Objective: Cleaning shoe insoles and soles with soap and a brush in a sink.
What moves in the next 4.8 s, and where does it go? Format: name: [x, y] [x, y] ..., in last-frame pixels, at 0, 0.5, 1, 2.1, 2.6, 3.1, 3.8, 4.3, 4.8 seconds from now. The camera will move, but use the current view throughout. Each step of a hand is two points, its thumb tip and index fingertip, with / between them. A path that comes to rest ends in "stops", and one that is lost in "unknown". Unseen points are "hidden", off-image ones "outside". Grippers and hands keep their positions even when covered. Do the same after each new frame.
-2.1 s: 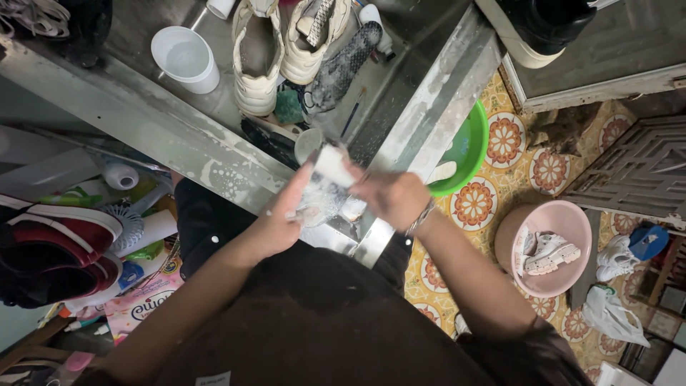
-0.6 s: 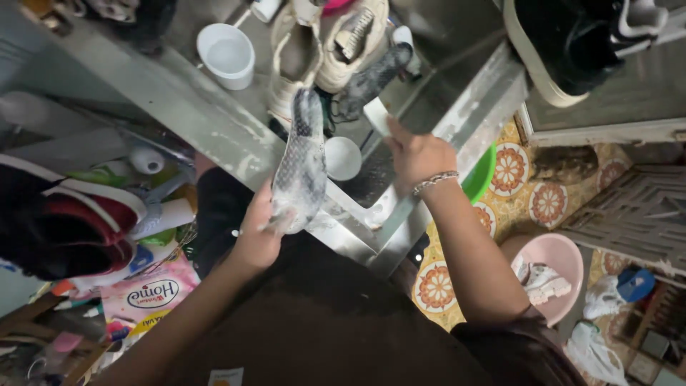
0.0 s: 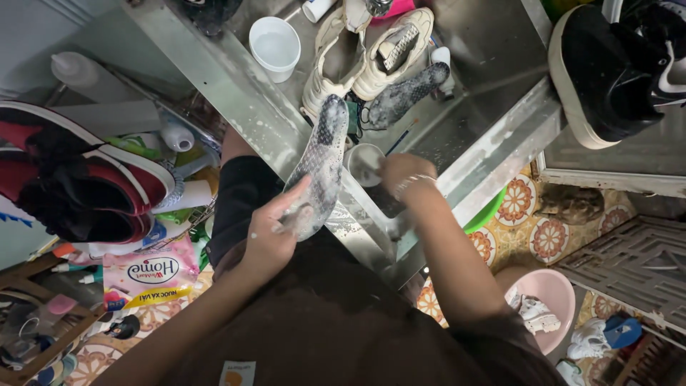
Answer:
dark patterned insole: [320, 166] [342, 167] [343, 164] [337, 151] [340, 144] [365, 146] [450, 87] stops
white scrub brush with blue bristles: [372, 168] [368, 170] [363, 180] [354, 196] [349, 209] [456, 161] [545, 172] [548, 165] [456, 154]
cream chunky sneaker with tan sole: [393, 51] [393, 51] [393, 51] [393, 51] [393, 51] [393, 51] [414, 59] [380, 103] [344, 115]
left hand: [309, 212]/[308, 180] [336, 206]/[334, 165] [333, 207]/[329, 163] [336, 208]/[320, 154] [340, 205]/[316, 143] [350, 203]/[347, 142] [398, 97]/[410, 75] [386, 89]/[382, 78] [331, 122]/[339, 110]
right hand: [377, 171]/[385, 173] [366, 201]/[366, 197] [367, 204]/[358, 183] [355, 216]/[351, 192] [356, 222]/[347, 198] [413, 191]/[422, 169] [473, 201]/[497, 183] [479, 189]/[504, 172] [425, 176]/[430, 153]

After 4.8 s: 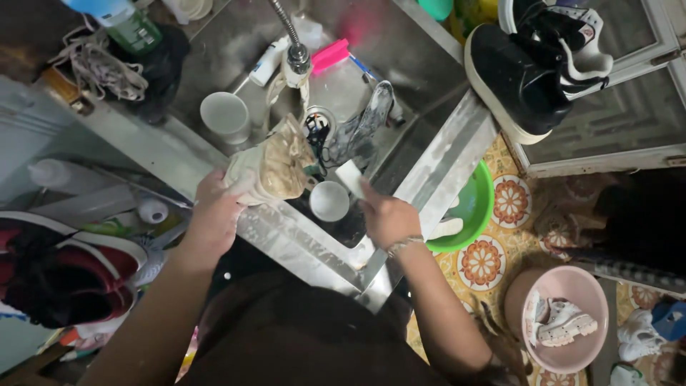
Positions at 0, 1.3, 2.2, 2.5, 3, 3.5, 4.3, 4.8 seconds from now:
white scrub brush with blue bristles: [355, 182] [340, 208] [340, 208] [340, 208] [340, 208] [354, 197] [376, 179] [377, 187]
cream chunky sneaker with tan sole: [272, 166] [326, 118] [331, 90] [363, 124] [318, 164] [272, 186] [284, 182] [325, 191]
left hand: [244, 179]/[255, 165] [279, 173]/[277, 129] [265, 113]/[294, 105] [301, 156]/[309, 110] [303, 218]/[272, 160] [259, 232]/[227, 182] [240, 221]/[297, 124] [360, 219]/[384, 140]
right hand: [362, 203]/[362, 180] [359, 89]/[347, 76] [322, 108]/[373, 69] [407, 119]/[412, 104] [387, 151]/[361, 142] [317, 196]/[312, 175] [377, 206]/[380, 179] [369, 205]/[390, 168]

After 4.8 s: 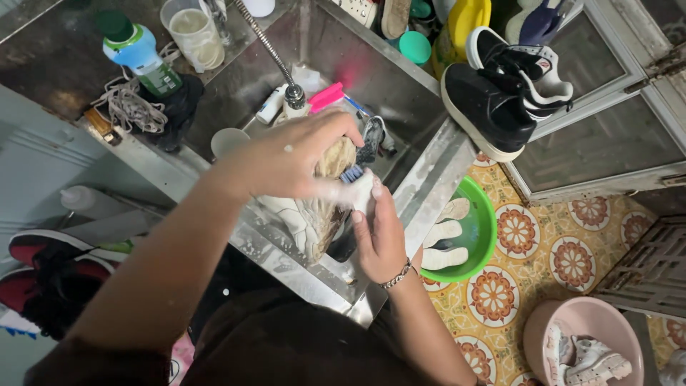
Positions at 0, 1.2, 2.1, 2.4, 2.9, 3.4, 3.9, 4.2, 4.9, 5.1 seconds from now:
white scrub brush with blue bristles: [360, 193] [373, 207] [365, 222] [355, 230] [366, 214] [377, 200] [392, 185] [376, 200] [417, 190] [398, 209]
cream chunky sneaker with tan sole: [316, 198] [342, 190] [348, 195] [351, 191] [351, 192] [356, 203] [358, 203] [354, 204] [374, 207] [366, 210]
left hand: [341, 215]/[357, 146] [362, 143]/[371, 156] [366, 142]/[372, 152] [359, 141]/[369, 151] [358, 146]/[371, 156] [363, 156]/[369, 142] [374, 151]/[383, 151] [365, 142]/[382, 132] [394, 193]/[397, 163] [399, 205]/[385, 150]
right hand: [357, 213]/[375, 179] [364, 224]/[374, 199] [354, 230]/[362, 206] [350, 233]/[357, 211] [358, 220]/[366, 209] [367, 212]/[375, 197] [378, 208]/[387, 186] [370, 215]/[384, 191] [399, 212]/[408, 185] [393, 224]/[403, 193]

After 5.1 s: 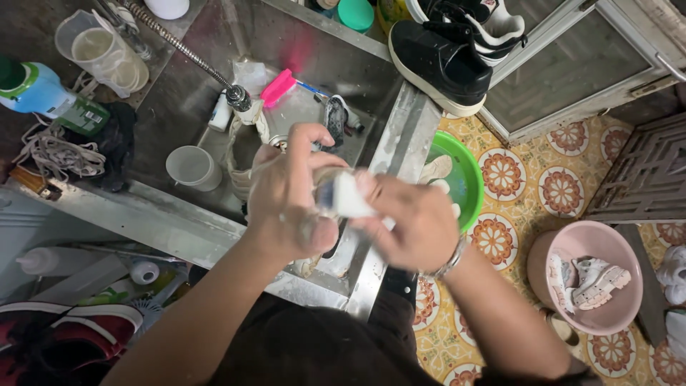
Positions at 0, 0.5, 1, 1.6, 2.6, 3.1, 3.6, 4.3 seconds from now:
white scrub brush with blue bristles: [354, 198] [344, 211] [351, 208] [365, 215] [351, 196] [328, 190] [302, 183] hidden
cream chunky sneaker with tan sole: [315, 212] [323, 218] [322, 224] [334, 226] [331, 229] [287, 224] [248, 230] [185, 233]
left hand: [338, 204]/[325, 138] [337, 250]/[320, 135] [355, 273]/[332, 147] [375, 234]/[369, 168] [347, 232]/[341, 178] [305, 231]/[283, 190] [262, 241]/[229, 197] [180, 229]/[135, 192]
right hand: [357, 213]/[358, 177] [358, 219]/[357, 186] [365, 220]/[358, 183] [384, 230]/[360, 201] [362, 229]/[326, 189] [335, 224]/[315, 194] [301, 209]/[308, 200] [305, 219]/[307, 219]

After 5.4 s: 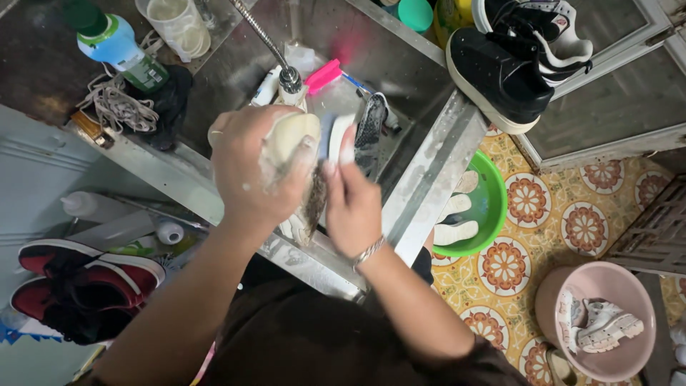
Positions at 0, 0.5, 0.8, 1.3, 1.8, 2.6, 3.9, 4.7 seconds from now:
white scrub brush with blue bristles: [339, 145] [317, 182] [322, 183] [336, 134] [309, 198] [317, 205] [327, 207] [333, 200]
cream chunky sneaker with tan sole: [294, 166] [284, 165] [290, 167] [299, 162] [282, 153] [292, 163] [306, 173] [298, 182]
left hand: [310, 142]/[294, 116] [307, 145]/[290, 119] [311, 148]/[295, 127] [313, 146]/[295, 120] [294, 121]/[280, 109] [302, 130]/[294, 119] [317, 156]/[308, 134] [306, 163]/[296, 137]
right hand: [328, 167]/[345, 128] [310, 216]/[324, 170] [314, 214]/[329, 169] [329, 169]/[323, 167] [301, 228]/[308, 195] [314, 226]/[319, 198] [322, 227]/[329, 200] [328, 219]/[340, 187]

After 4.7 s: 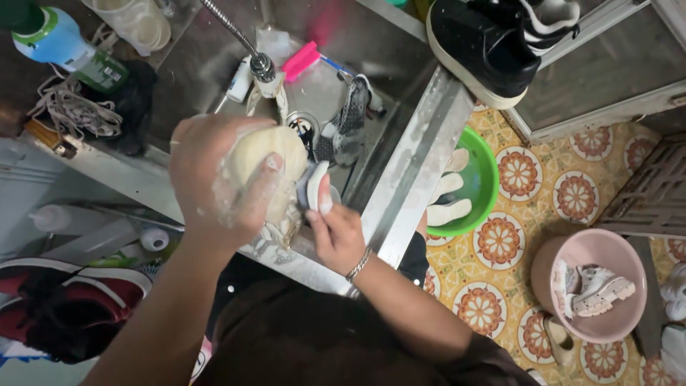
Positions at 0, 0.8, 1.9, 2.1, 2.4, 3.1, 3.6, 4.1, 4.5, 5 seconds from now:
white scrub brush with blue bristles: [316, 190] [329, 159] [315, 185] [323, 185] [320, 185] [305, 207] [313, 205] [299, 185] [299, 195] [296, 191]
cream chunky sneaker with tan sole: [270, 177] [274, 179] [278, 174] [278, 179] [276, 181] [270, 172] [262, 174] [255, 168] [248, 172] [216, 195]
left hand: [276, 155]/[261, 127] [287, 161]/[275, 126] [243, 132]/[274, 119] [249, 142]/[279, 129] [253, 140]/[276, 127] [246, 133]/[260, 117] [259, 144]/[253, 126] [261, 142]/[249, 121] [237, 147]/[228, 118] [197, 185]/[180, 154]
right hand: [313, 210]/[322, 176] [322, 187]/[327, 155] [314, 216]/[313, 194] [326, 215]/[320, 205] [324, 213]/[317, 203] [310, 239]/[306, 232] [316, 231]/[318, 200] [301, 209]/[302, 174] [303, 224]/[303, 217] [301, 218]/[303, 223]

